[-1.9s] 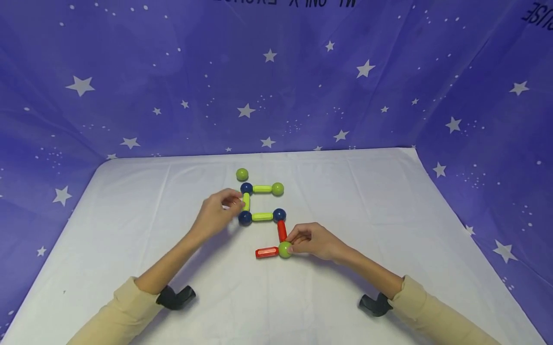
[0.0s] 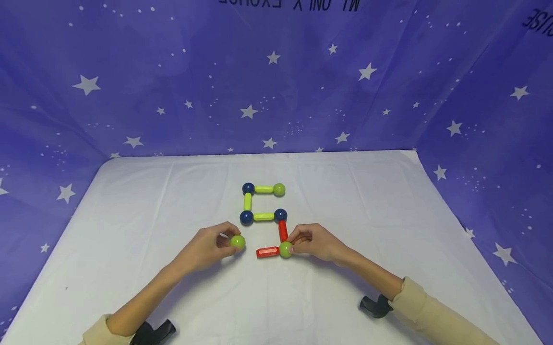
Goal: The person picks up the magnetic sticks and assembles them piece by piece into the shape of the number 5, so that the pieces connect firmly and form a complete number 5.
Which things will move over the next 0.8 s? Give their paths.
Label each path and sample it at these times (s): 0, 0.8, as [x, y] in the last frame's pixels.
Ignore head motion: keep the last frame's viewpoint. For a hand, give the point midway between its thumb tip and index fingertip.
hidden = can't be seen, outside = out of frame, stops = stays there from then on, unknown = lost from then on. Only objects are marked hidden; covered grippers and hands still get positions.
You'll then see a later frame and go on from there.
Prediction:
green magnetic ball: [238, 242] [248, 253]
left hand: [238, 244] [210, 216]
right hand: [287, 250] [303, 230]

